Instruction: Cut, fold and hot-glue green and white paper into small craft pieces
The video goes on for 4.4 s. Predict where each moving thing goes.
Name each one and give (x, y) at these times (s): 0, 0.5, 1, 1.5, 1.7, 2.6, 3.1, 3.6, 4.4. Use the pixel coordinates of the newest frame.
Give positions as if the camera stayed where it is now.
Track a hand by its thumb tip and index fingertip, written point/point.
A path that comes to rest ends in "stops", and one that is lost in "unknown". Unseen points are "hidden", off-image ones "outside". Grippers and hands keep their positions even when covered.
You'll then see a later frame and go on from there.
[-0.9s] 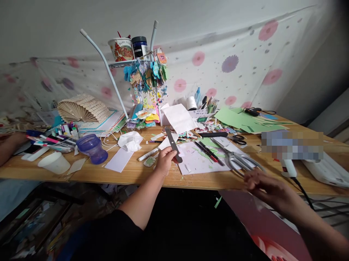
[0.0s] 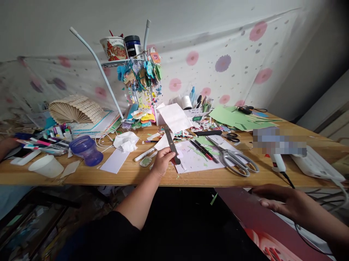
metal craft knife: (172, 146) (179, 149) (200, 144) (189, 149) (185, 151) (178, 151) (177, 152) (187, 147) (206, 138)
small folded white paper strip: hidden hidden (172, 151) (170, 150) (169, 150) (170, 150) (168, 149) (179, 153) (180, 147)
left hand: (175, 152)/(177, 155) (182, 159)/(181, 162) (171, 149)/(171, 149) (172, 149)/(169, 148) (171, 148)/(169, 151) (170, 149)/(169, 152) (167, 147)/(166, 150) (177, 151)/(175, 154) (182, 145)/(180, 145)
right hand: (260, 188)/(260, 187) (190, 161)/(188, 157) (199, 147)/(196, 147) (192, 157)/(190, 152) (189, 159)/(185, 147) (188, 163)/(180, 150) (189, 165)/(179, 153) unknown

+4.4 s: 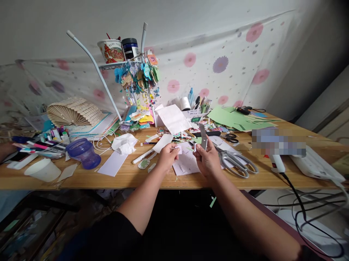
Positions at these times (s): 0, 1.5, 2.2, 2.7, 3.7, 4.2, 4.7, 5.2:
metal craft knife: (204, 139) (184, 153) (178, 157) (178, 162) (179, 165) (191, 147) (187, 154) (182, 159)
small folded white paper strip: (178, 149) (179, 160) hidden hidden hidden (173, 162) (180, 161) (178, 165)
left hand: (180, 146)/(178, 146) (183, 161)/(181, 163) (177, 160)/(176, 162) (175, 161)/(173, 167) (175, 160)/(171, 169) (174, 163)/(169, 170) (180, 161)/(181, 162) (180, 161)/(179, 161)
right hand: (196, 145)/(201, 134) (183, 159)/(183, 160) (182, 164)/(180, 162) (181, 168)/(179, 163) (182, 168)/(180, 166) (191, 150)/(187, 153) (181, 164)/(187, 168) (182, 167)/(184, 167)

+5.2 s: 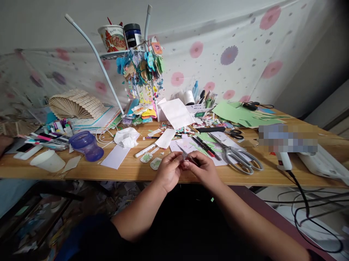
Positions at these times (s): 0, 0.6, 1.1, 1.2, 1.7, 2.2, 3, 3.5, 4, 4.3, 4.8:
metal craft knife: (185, 154) (184, 163) (185, 165) (185, 165) (215, 141) (197, 146) (186, 170) (190, 150) (192, 154) (193, 159) (182, 166)
small folded white paper strip: (182, 159) (184, 156) (183, 158) (182, 159) (181, 161) (189, 169) (183, 164) (183, 165) (186, 169) (186, 171) (180, 161)
left hand: (184, 156)/(183, 156) (185, 155)/(181, 160) (183, 154)/(179, 162) (183, 154)/(180, 162) (180, 155)/(180, 162) (192, 170)/(188, 169) (182, 167)/(180, 169) (184, 164)/(178, 166) (191, 177)/(184, 168) (186, 177)/(185, 170) (182, 164)/(176, 161)
right hand: (185, 162)/(188, 162) (189, 168)/(189, 163) (191, 169)/(191, 163) (192, 170)/(192, 163) (212, 145)/(209, 149) (198, 152)/(194, 152) (193, 172)/(189, 167) (198, 156)/(191, 159) (187, 166)/(188, 168) (187, 167)/(190, 170) (191, 169)/(187, 167)

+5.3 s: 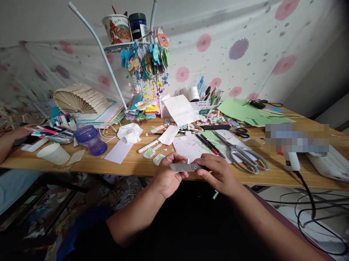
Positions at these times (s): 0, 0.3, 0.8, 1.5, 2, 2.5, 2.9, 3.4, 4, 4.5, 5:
metal craft knife: (189, 167) (189, 168) (200, 142) stops
small folded white paper strip: (188, 161) (188, 162) (174, 161) (147, 153) (155, 153) (183, 157) (187, 154) (186, 158) (186, 158) (186, 158) (189, 153)
white hot glue gun: (291, 156) (291, 156) (291, 156) (291, 156) (291, 156) (297, 151) (297, 144) (217, 170) (220, 173) (217, 174) (251, 157)
green and white paper cutout: (158, 159) (158, 159) (159, 160) (159, 160) (193, 152) stops
left hand: (187, 162)/(182, 160) (188, 164)/(182, 162) (173, 160)/(170, 156) (148, 152)/(145, 153) (156, 154)/(154, 154) (186, 157)/(181, 156) (189, 154)/(182, 154) (188, 159)/(182, 160) (186, 160)/(182, 161) (185, 160)/(181, 161) (189, 153)/(189, 153)
right hand: (197, 170)/(191, 166) (197, 171)/(192, 165) (203, 147)/(202, 147) (164, 161)/(154, 159) (198, 154)/(193, 147) (289, 159)/(301, 160) (276, 152)/(286, 159) (209, 178)/(209, 178) (210, 180)/(209, 180) (207, 180)/(214, 185) (230, 166)/(230, 168)

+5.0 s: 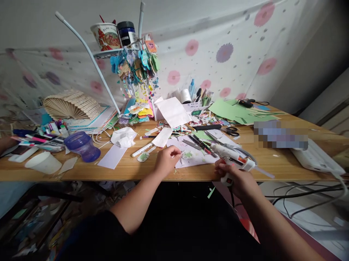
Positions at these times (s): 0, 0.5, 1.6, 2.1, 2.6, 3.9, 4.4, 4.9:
white hot glue gun: (233, 156) (234, 154) (231, 155) (231, 158) (228, 156) (201, 147) (229, 144) (264, 139)
green and white paper cutout: (188, 156) (188, 156) (188, 156) (188, 156) (188, 156) (185, 154) (186, 154) (184, 150)
left hand: (182, 155)/(181, 154) (185, 153)/(189, 155) (184, 155)/(190, 157) (153, 152)/(156, 150) (142, 162)/(140, 160) (188, 161)/(185, 150) (187, 161)/(185, 153) (181, 155)/(180, 145)
right hand: (219, 165)/(220, 167) (221, 163)/(223, 167) (219, 164)/(220, 166) (219, 165)/(219, 167) (217, 164)/(217, 168) (209, 155)/(204, 154) unknown

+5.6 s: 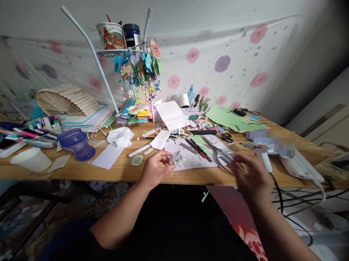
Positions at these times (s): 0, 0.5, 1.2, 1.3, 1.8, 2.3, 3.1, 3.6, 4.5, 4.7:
green and white paper cutout: (137, 160) (138, 161) (137, 162) (136, 162) (160, 158) (178, 159) (178, 158) (177, 156) (181, 158) (179, 160)
left hand: (174, 166)/(171, 156) (138, 159)/(134, 160) (137, 165)/(133, 161) (136, 167)/(132, 163) (157, 164)/(158, 156) (174, 164)/(175, 156) (173, 161)/(175, 155) (177, 160)/(176, 157) (180, 162)/(177, 164) (179, 162)/(176, 164)
right hand: (234, 163)/(233, 157) (189, 164)/(184, 163) (188, 165)/(183, 163) (188, 165)/(183, 163) (187, 163)/(183, 162) (184, 160)/(184, 159) (184, 159)/(184, 157) (184, 158)/(183, 152) (181, 161)/(183, 164) (181, 161)/(181, 162)

